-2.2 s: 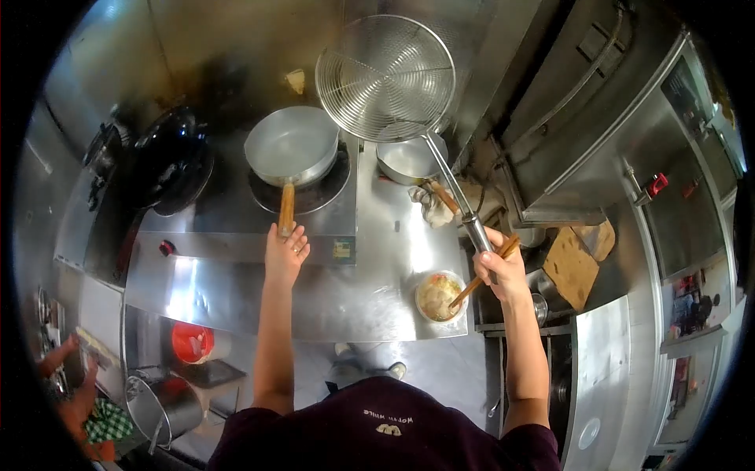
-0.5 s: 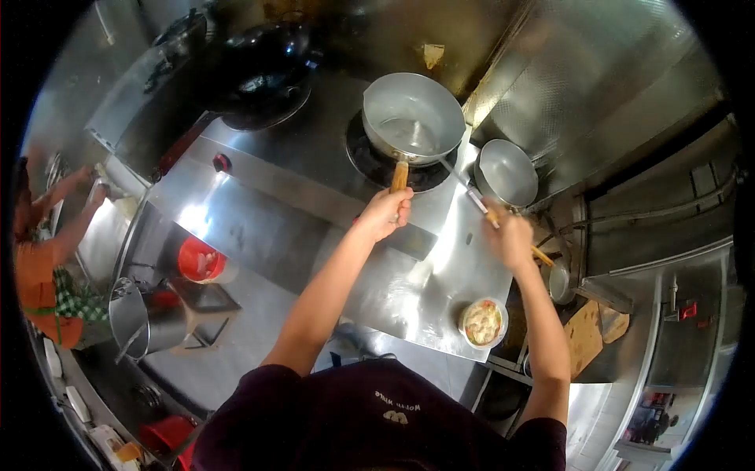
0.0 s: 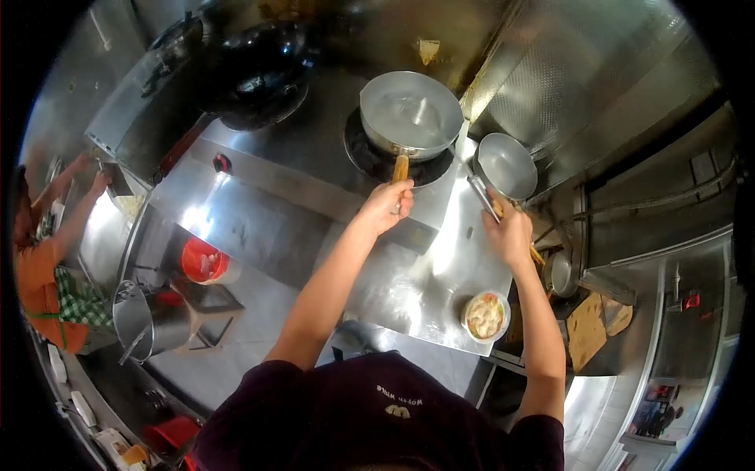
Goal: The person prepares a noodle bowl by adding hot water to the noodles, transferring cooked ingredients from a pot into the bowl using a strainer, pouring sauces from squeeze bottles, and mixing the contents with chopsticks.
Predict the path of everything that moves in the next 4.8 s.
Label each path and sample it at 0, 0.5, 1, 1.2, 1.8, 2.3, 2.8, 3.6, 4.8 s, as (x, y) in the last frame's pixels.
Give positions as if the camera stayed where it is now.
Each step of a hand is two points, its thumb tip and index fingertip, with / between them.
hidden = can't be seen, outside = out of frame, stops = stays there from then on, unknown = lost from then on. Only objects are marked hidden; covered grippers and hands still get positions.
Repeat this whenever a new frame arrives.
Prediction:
wire mesh strainer with steel handle: (421, 115) (405, 123) (495, 80) (559, 106) (689, 373) (720, 333) hidden hidden hidden
pair of long wooden chopsticks: (514, 227) (506, 235) (521, 273) (566, 300) (647, 336) (674, 349) (667, 359) (620, 370) (532, 331)
large aluminium saucepan with wooden handle: (410, 115) (410, 112) (420, 109) (472, 100) (506, 121) stops
clear plastic bowl of noodles: (485, 317) (485, 317) (485, 317) (485, 317) (485, 317) (485, 317) (485, 317) (485, 317) (530, 301)
left hand: (411, 183)/(406, 188) (412, 179)/(407, 185) (401, 165)/(408, 173) (430, 159)/(425, 148) (460, 278)/(459, 271) (526, 298)/(525, 292) (535, 367)/(530, 360) (495, 399)/(492, 392) (506, 287)/(506, 283)
right hand: (490, 211)/(491, 184) (482, 221)/(486, 194) (534, 247)/(525, 224) (571, 286)/(571, 261) (630, 414)/(639, 414) (692, 351)/(694, 344) (679, 369)/(687, 357) (643, 362)/(641, 358) (535, 313)/(535, 298)

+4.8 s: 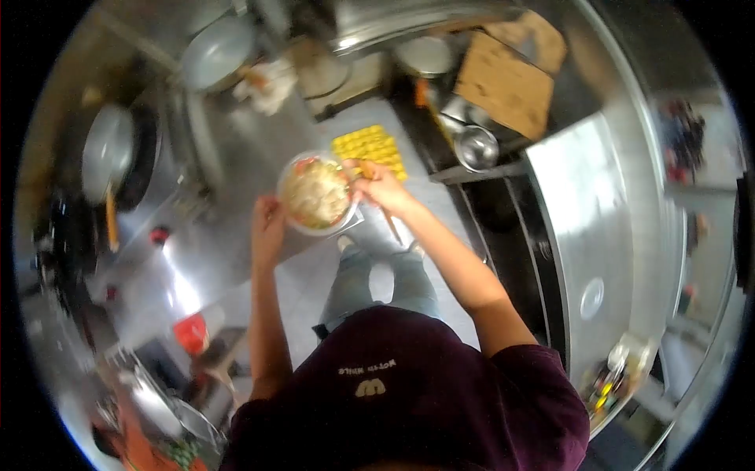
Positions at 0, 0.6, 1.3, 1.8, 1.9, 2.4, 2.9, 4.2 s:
pair of long wooden chopsticks: (380, 203) (580, 222) (591, 214) (613, 196) (611, 195) (606, 191) (587, 194) (590, 193)
clear plastic bowl of noodles: (319, 193) (556, 185) (573, 169) stops
left hand: (282, 206)/(281, 202) (523, 174)/(519, 165) (553, 153)/(549, 147) (515, 159)/(508, 161) (541, 164)/(535, 167) (553, 160)/(550, 159) (543, 154)/(539, 152) (524, 147)/(521, 149)
right hand: (357, 185)/(347, 165) (580, 196)/(574, 178) (597, 186)/(587, 182) (627, 200)/(617, 203) (622, 197)/(613, 200) (612, 193)/(607, 190) (603, 201)/(595, 197) (605, 193)/(595, 191)

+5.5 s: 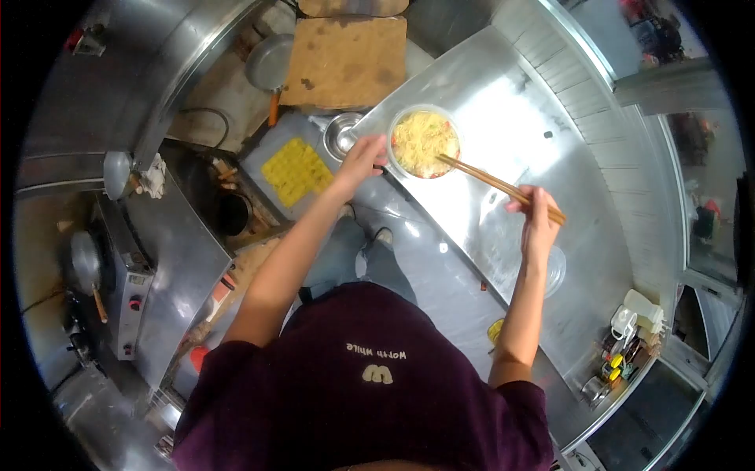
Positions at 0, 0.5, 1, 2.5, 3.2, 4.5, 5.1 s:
pair of long wooden chopsticks: (501, 186) (522, 230) (459, 213) hidden hidden hidden (241, 42)
clear plastic bowl of noodles: (423, 142) (423, 142) (418, 151) (198, 138) (159, 112) (162, 106) (169, 105)
red water boiler tap handle: hidden hidden hidden (104, 23) (117, 15) (118, 15) hidden
left hand: (382, 138)/(382, 143) (387, 147)/(383, 147) (399, 158)/(393, 139) (171, 173)/(206, 154) (130, 146)/(172, 130) (132, 139)/(175, 125) (140, 137)/(180, 125)
right hand: (539, 191)/(523, 191) (566, 214)/(543, 217) (453, 165)/(452, 147) unknown

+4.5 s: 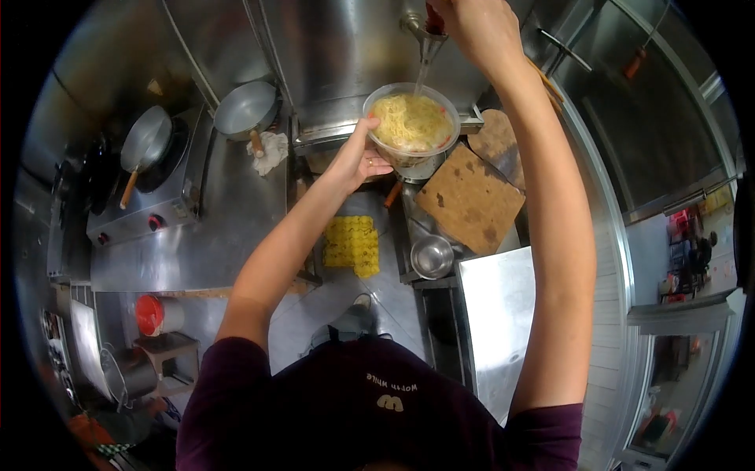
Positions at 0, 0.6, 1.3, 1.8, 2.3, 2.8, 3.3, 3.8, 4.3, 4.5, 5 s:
pair of long wooden chopsticks: (507, 49) (508, 160) (515, 278) (500, 346) (524, 378) (550, 352) (535, 346) (537, 348) (546, 355) (540, 351) (531, 349)
clear plastic bowl of noodles: (410, 124) (415, 131) (491, 223) (516, 302) (519, 311) stops
red water boiler tap handle: (434, 18) outside stops
left hand: (375, 117)/(386, 139) (381, 124)/(392, 144) (476, 194)/(474, 208) (523, 277)/(514, 277) (519, 259)/(513, 264) (448, 272)/(448, 279) (439, 268)/(440, 276) (435, 263)/(436, 270) (430, 266)/(432, 273) stops
right hand: outside (478, 104)/(474, 108) (527, 248)/(526, 238) (527, 328)/(530, 323) (553, 369)/(543, 362) (555, 359)/(548, 357) (534, 353)/(535, 350) (539, 360)/(539, 358) (553, 359)/(548, 357) (550, 351)/(542, 347) (546, 357)/(537, 350)

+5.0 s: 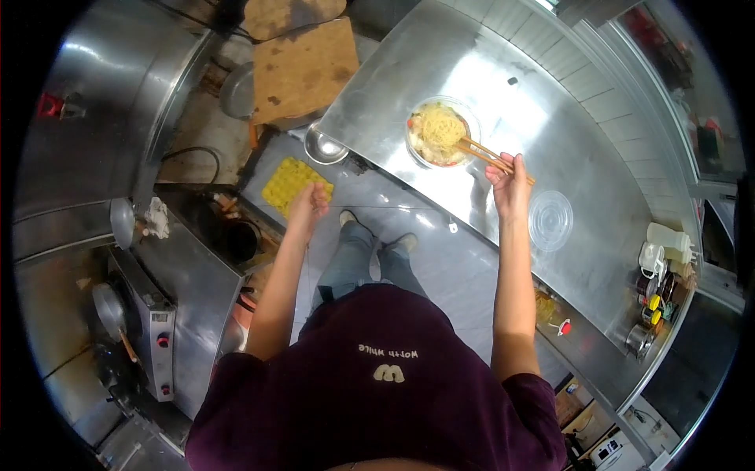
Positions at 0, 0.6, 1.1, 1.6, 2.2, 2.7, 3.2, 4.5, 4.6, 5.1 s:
pair of long wooden chopsticks: (493, 160) (509, 168) (489, 175) (469, 172) (478, 170) (494, 183) (511, 178) (344, 136) (348, 132) (355, 130)
left hand: (310, 184)/(322, 187) (312, 185)/(322, 188) (310, 191)/(321, 193) (311, 196)/(323, 197) (317, 199)/(328, 200) (322, 201)/(331, 202) (328, 208)/(337, 209) (342, 144)/(338, 143) (350, 139)/(347, 139) (373, 116)/(370, 105)
right hand: (520, 156)/(502, 156) (545, 165)/(528, 163) (500, 178)/(493, 178) (482, 182)/(480, 177) (488, 181)/(486, 176) (516, 193)/(505, 191) (555, 205)/(541, 196) (394, 202)/(387, 200) (402, 223)/(397, 221) (417, 194)/(416, 197)

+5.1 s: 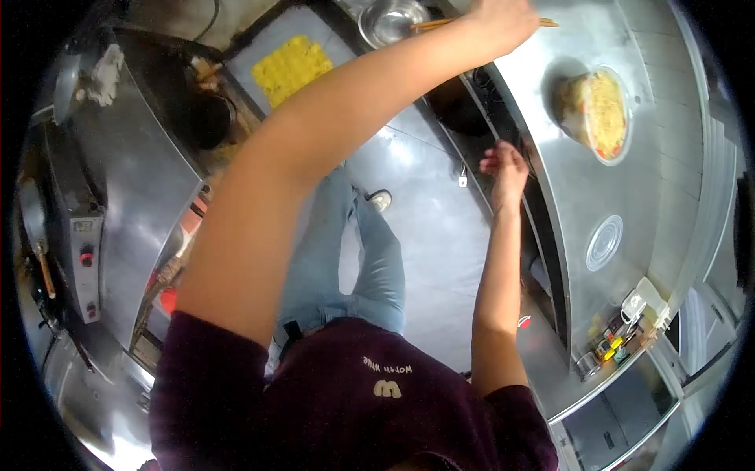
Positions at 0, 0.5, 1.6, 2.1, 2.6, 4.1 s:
pair of long wooden chopsticks: (484, 22) (509, 37) stops
small stainless steel bowl: (393, 22) (393, 22) (393, 22) (390, 18) (253, 19) hidden
small steel ladle: hidden hidden (521, 171) (426, 83) (271, 53) hidden
left hand: (528, 24)/(529, 9) (380, 145)/(381, 147) (381, 148)/(381, 152) (367, 34)/(362, 34) (219, 74)/(217, 52) unknown
right hand: (504, 145)/(497, 145) (495, 107)/(485, 107) (527, 197)/(520, 194) (474, 140)/(466, 138) (348, 103)/(353, 100) unknown

